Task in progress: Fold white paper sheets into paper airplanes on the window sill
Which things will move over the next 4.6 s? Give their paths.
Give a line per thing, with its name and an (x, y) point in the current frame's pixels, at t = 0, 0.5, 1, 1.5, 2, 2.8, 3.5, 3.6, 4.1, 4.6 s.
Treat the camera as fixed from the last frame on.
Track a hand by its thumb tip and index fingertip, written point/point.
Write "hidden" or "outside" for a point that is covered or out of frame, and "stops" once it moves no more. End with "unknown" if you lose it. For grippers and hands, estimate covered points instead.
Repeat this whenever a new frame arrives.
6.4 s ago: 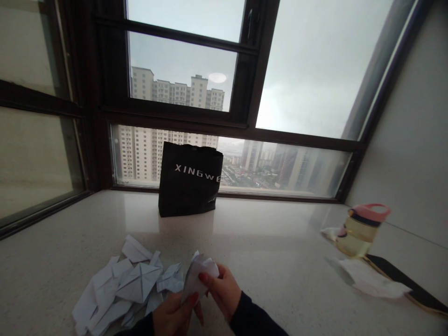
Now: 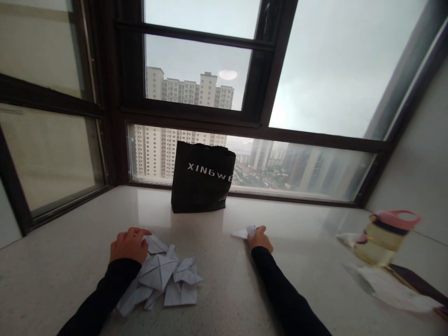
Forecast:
folded white paper: (155, 245) (153, 243) (155, 232) (210, 266) (210, 267) (207, 270) (200, 283) (197, 292) (210, 284) (210, 277)
folded white paper: hidden hidden hidden hidden hidden (165, 262) (166, 233) (171, 233) (207, 281) (208, 274)
left hand: (142, 241)/(149, 235) (145, 240)/(139, 237) (148, 231)/(142, 231) (198, 262)/(193, 257) (174, 256)/(168, 255) (172, 248)/(167, 249) (161, 224)/(157, 217) (166, 228)/(164, 221) (207, 278)/(214, 253) (202, 285)/(206, 272)
right hand: (253, 231)/(257, 229) (251, 231)/(254, 226) (218, 291)/(211, 275) (224, 272)/(222, 277) (223, 271)/(223, 279) (219, 275)/(221, 282) (217, 278)/(215, 283) (216, 282)/(212, 285) (221, 287)/(214, 289) (223, 275)/(220, 278)

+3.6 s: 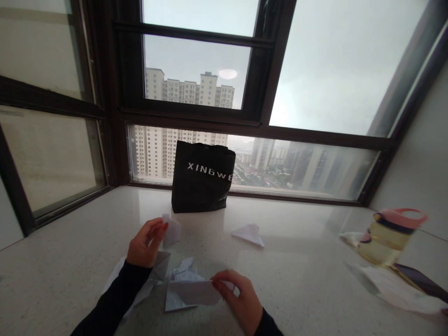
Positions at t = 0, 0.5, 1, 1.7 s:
folded white paper: (196, 292) (209, 285) (210, 277) (211, 281)
folded white paper: (170, 233) (206, 281) (207, 274) (208, 278)
left hand: (164, 228)/(163, 221) (206, 278)/(213, 253) (201, 286)/(205, 273) (193, 300)/(205, 258)
right hand: (215, 282)/(212, 286) (220, 287)/(214, 290) (223, 276)/(220, 278) (224, 279)/(224, 283)

